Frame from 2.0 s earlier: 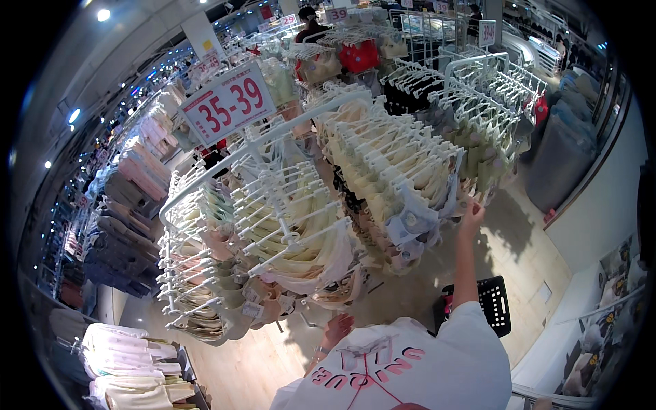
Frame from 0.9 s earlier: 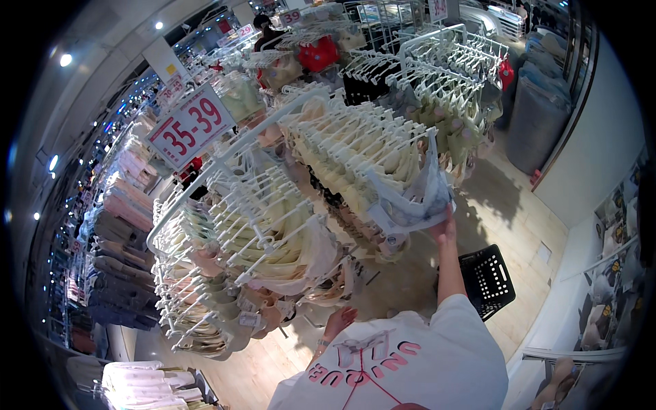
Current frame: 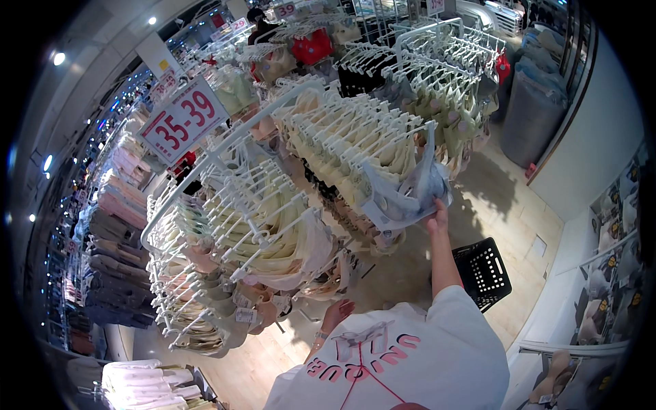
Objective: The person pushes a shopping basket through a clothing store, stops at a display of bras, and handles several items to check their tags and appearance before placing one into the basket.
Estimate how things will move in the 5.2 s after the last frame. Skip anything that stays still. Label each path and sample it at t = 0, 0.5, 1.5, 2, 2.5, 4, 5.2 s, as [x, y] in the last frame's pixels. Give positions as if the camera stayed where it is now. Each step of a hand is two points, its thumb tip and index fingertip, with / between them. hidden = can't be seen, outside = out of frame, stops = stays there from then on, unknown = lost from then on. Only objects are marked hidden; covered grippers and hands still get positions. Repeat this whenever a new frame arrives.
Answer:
light blue bra on hanger: [407, 204] [409, 198] [384, 203] stops
gray-green bra on hanger: [212, 338] [212, 338] [212, 338] [222, 340] [225, 335] [227, 338] [221, 338]
left hand: [340, 300]/[348, 300] [340, 301]/[348, 300] [294, 290]/[295, 281] [258, 319]/[257, 322] [244, 344]/[250, 331] [246, 346]/[247, 328] [285, 292]/[298, 285]
right hand: [433, 197]/[431, 190] [432, 192]/[430, 186] [371, 241]/[367, 241] [381, 254]/[378, 255] [374, 260]/[372, 261] [367, 268]/[364, 271] [339, 258]/[331, 258]

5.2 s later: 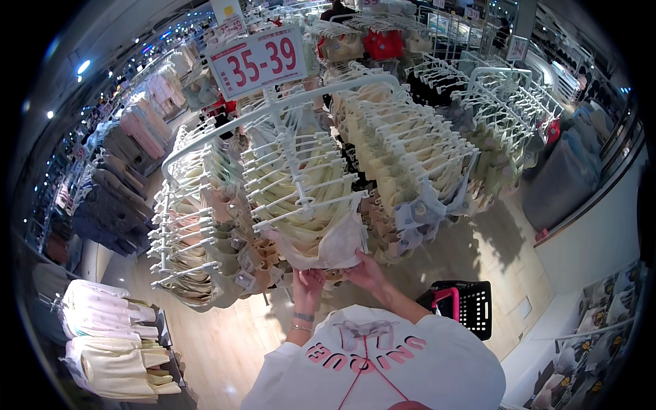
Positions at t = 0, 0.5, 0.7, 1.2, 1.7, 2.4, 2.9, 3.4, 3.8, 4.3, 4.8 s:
left hand: [293, 266]/[307, 264] [292, 278]/[301, 261] [294, 279]/[302, 263] [302, 272]/[308, 259] [306, 273]/[310, 260] [302, 271]/[313, 263] [286, 273]/[292, 269] [278, 267]/[284, 264] [290, 272]/[296, 270] [288, 266]/[289, 264] [297, 284]/[297, 280]

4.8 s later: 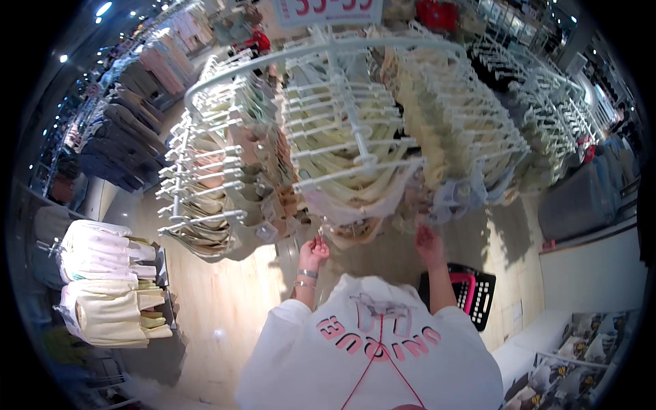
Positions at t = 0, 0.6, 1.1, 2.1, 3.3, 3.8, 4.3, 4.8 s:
beige bra on hanger: [354, 236] [365, 247] [377, 250] [381, 257] [376, 255] stops
left hand: [315, 240]/[316, 235] [377, 248]/[371, 235] [377, 253]/[376, 251] [370, 259]/[361, 259] [365, 258]/[359, 254] [368, 255]/[363, 250] [371, 252]/[373, 250] [368, 241]/[372, 243]
right hand: [429, 229]/[425, 226] [427, 270]/[424, 267] [410, 277]/[404, 278] [401, 262]/[393, 258] [393, 257]/[389, 251] [391, 257]/[384, 252] [394, 256]/[384, 252] [389, 255]/[379, 254]

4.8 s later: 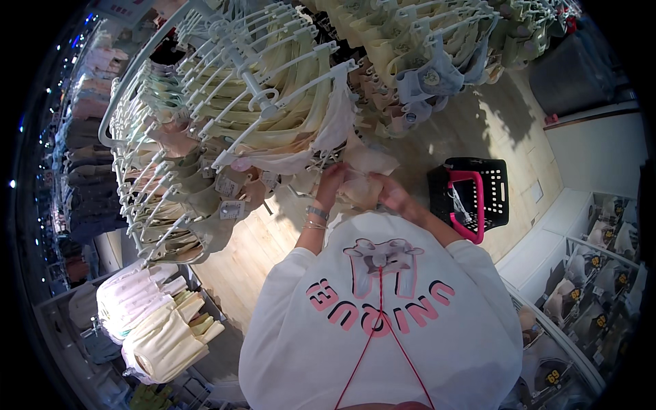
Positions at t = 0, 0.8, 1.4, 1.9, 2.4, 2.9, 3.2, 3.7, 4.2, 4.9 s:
beige bra on hanger: [360, 178] [359, 178] [358, 171] [357, 176] [356, 175] [342, 176] [339, 175] [342, 174] [340, 184] [343, 175]
left hand: [345, 167]/[350, 167] [353, 162]/[356, 163] [344, 160]/[348, 160] [355, 171]/[359, 169] [347, 168]/[347, 173] [352, 169]/[352, 172] [355, 174]/[353, 177] [347, 172]/[345, 170] [325, 193]/[318, 187] [335, 189]/[328, 185]
right hand: [373, 175]/[363, 175] [374, 175]/[363, 179] [381, 169]/[389, 165] [360, 159]/[363, 160] [365, 154]/[366, 158] [364, 173]/[360, 167] [364, 173]/[362, 172] [360, 179]/[363, 176] [358, 186]/[358, 181] [359, 181]/[358, 174]

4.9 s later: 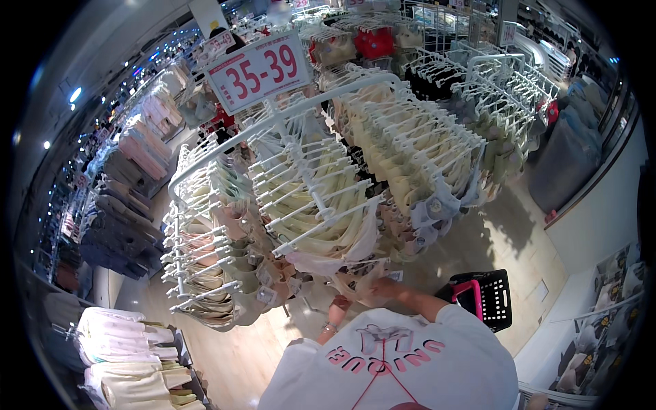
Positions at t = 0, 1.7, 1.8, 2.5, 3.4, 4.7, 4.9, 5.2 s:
black shopping basket with pink handle: [479, 299] [479, 299] [479, 299] [479, 299] [479, 299] [471, 307] [470, 306] [458, 303]
left hand: [351, 302]/[345, 298] [342, 285]/[340, 282] [340, 282]/[338, 279] [344, 265]/[342, 262] [355, 260]/[349, 266] [348, 263]/[347, 262] [349, 263]/[349, 262] [352, 267]/[347, 264]
right hand: [373, 296]/[372, 291] [379, 285]/[374, 276] [378, 284]/[373, 275] [384, 304]/[383, 302] [403, 313]/[405, 312] [471, 285]/[479, 289] [462, 288]/[472, 292] [444, 310]/[453, 313]

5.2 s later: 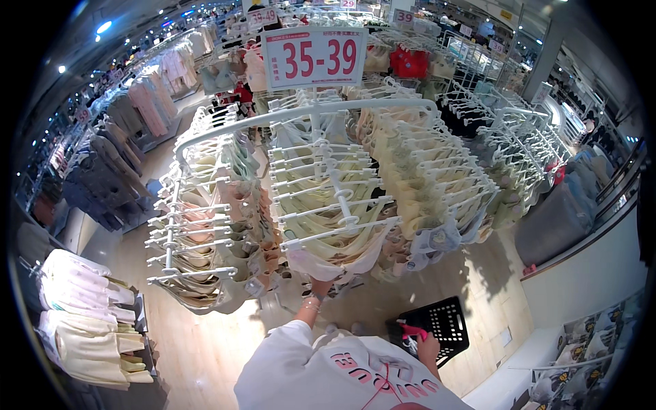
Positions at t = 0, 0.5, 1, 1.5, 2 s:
black shopping basket with pink handle: [430, 332] [416, 328] [428, 334] [436, 355] [419, 365]
left hand: [338, 275]/[334, 270] [336, 298]/[327, 288] [379, 325]/[379, 318] [395, 364]/[407, 353] [381, 382]/[380, 374]
right hand: [418, 336]/[426, 340] [398, 359]/[409, 359] [403, 348]/[412, 350] [404, 364]/[411, 363] [386, 383]/[390, 379]

